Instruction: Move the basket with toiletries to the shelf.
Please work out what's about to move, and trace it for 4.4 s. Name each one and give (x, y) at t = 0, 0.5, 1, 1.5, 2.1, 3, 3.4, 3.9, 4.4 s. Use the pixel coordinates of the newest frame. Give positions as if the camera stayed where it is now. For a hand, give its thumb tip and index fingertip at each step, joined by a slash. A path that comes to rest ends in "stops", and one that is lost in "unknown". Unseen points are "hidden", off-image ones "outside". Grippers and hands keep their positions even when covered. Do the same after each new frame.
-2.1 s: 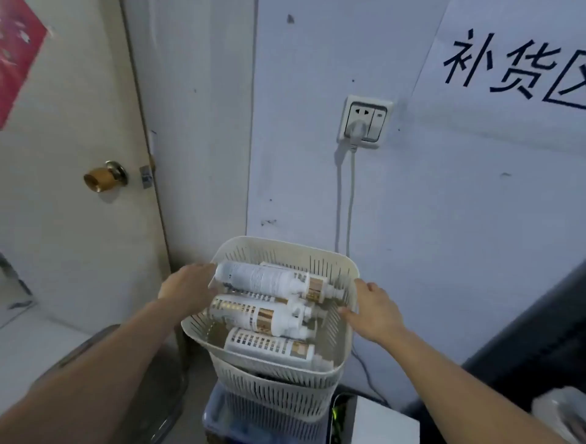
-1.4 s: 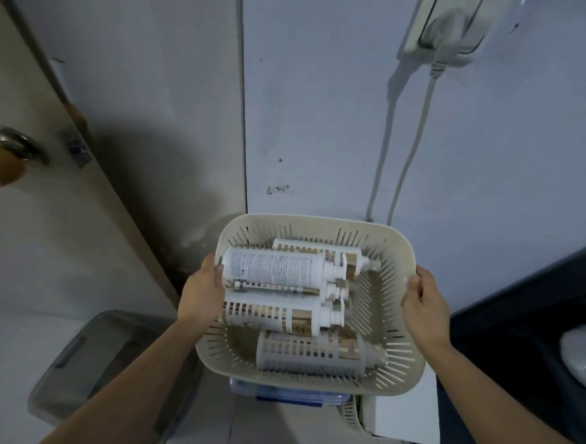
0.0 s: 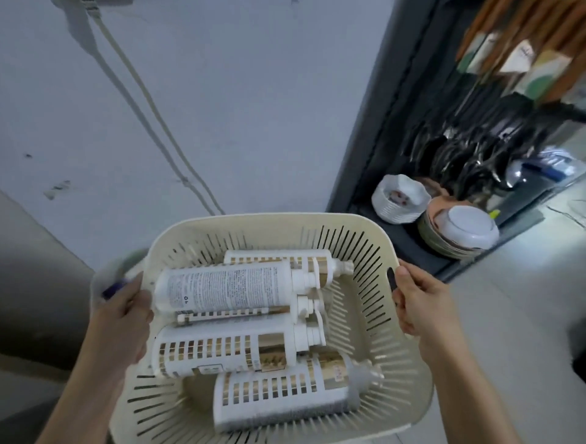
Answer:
cream slotted basket of white and gold pump bottles: (273, 330) outside outside outside outside outside outside outside outside
left hand: (143, 295)/(148, 294) (371, 336)/(380, 328) (551, 326)/(574, 321) outside outside outside outside outside outside
right hand: (400, 265)/(385, 257) outside outside outside outside outside outside outside outside

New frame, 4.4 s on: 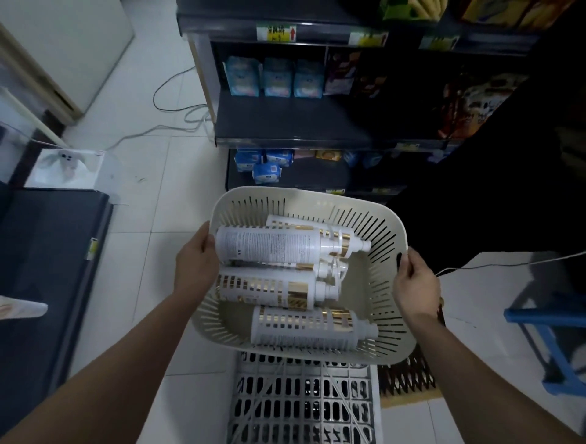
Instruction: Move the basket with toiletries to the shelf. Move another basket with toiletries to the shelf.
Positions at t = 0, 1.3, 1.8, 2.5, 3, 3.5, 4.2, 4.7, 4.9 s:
cream slotted basket of white and gold pump bottles: (307, 275) (285, 356) stops
right hand: (408, 258)/(399, 259) outside unknown

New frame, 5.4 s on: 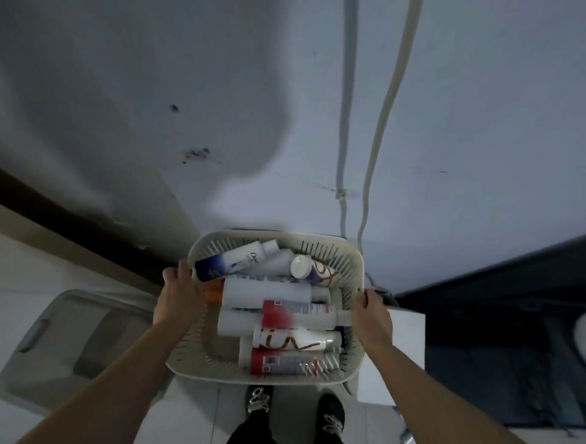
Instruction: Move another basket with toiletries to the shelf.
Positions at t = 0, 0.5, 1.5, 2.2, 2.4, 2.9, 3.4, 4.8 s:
cream slotted basket of assorted toiletries: (269, 308) (271, 311) outside outside outside outside outside outside
left hand: (198, 287)/(190, 267) (185, 278)/(199, 278) outside outside outside outside outside outside
right hand: (361, 295)/(355, 304) (368, 293)/(357, 297) outside outside unknown

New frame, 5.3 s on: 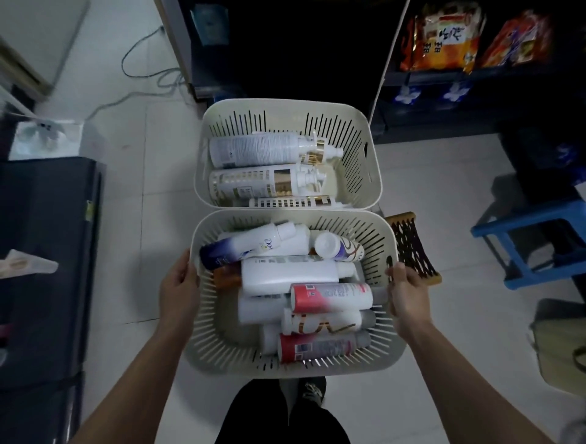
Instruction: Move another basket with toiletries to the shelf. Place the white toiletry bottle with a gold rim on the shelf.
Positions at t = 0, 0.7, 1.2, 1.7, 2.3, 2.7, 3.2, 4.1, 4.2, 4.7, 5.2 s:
cream slotted basket of assorted toiletries: (295, 293) (310, 284) (310, 284) (310, 284) (310, 284) (310, 284) (310, 284) hidden hidden hidden hidden
white pump bottle with gold band: (261, 149) (261, 149) (261, 149) (261, 149) (255, 150) (252, 139) (245, 123) outside outside outside outside
white pump bottle with gold band: (261, 182) (261, 182) (261, 182) (261, 182) (253, 186) (256, 182) (264, 165) outside outside outside outside
left hand: (196, 256)/(206, 250) (197, 252)/(194, 233) (174, 173)/(186, 152) (224, 144)/(239, 126) (264, 135)/(261, 142) (261, 135)/(260, 144) (249, 126)/(269, 133) outside outside outside outside
right hand: (399, 264)/(384, 272) (325, 260)/(341, 238) (248, 194)/(277, 187) (266, 160)/(290, 176) (278, 163)/(287, 179) (272, 149)/(291, 175) (277, 130)/(296, 147) outside outside outside outside

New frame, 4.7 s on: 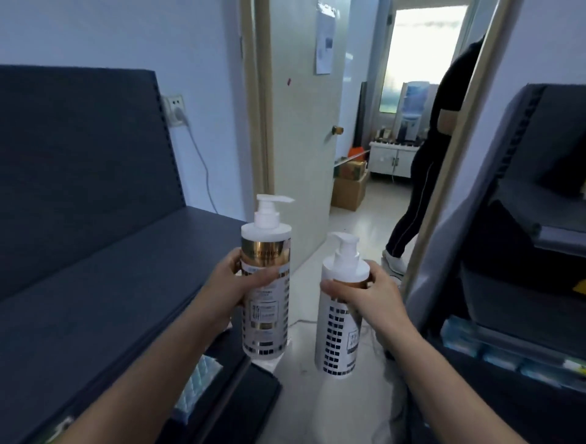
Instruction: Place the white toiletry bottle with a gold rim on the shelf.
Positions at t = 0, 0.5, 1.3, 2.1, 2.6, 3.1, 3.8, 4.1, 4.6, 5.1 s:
white pump bottle with gold band: (266, 286) (215, 213) (164, 194) (152, 188) (137, 198) (119, 201) stops
white pump bottle with gold band: (341, 313) (282, 230) (208, 189) (174, 182) (161, 190) (150, 190) stops
left hand: (281, 276)/(272, 254) (222, 200)/(213, 194) (176, 183)/(152, 181) (167, 180)/(137, 180) (152, 205)/(128, 192) (131, 208)/(106, 193) (131, 220)/(91, 207) (125, 249)/(91, 248) (101, 307)/(59, 315) (74, 313)/(37, 312)
right hand: (323, 287)/(343, 269) (265, 206)/(277, 195) (196, 175)/(205, 164) (161, 171)/(165, 158) (165, 198)/(161, 181) (149, 198)/(153, 181) (161, 201)/(168, 193) (155, 235)/(140, 226) (129, 283)/(98, 276) (106, 292)/(88, 277)

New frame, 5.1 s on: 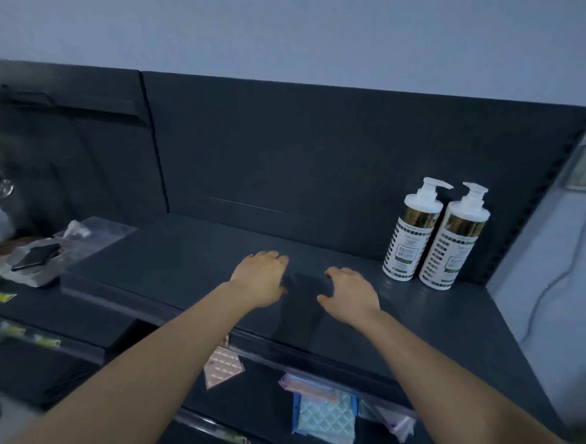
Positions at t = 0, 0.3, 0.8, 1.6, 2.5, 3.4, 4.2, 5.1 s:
left hand: (289, 287)/(283, 267) (309, 292)/(307, 270) (373, 337)/(378, 308) unknown
right hand: (317, 293)/(325, 273) (336, 305)/(351, 286) (409, 368)/(437, 356) unknown

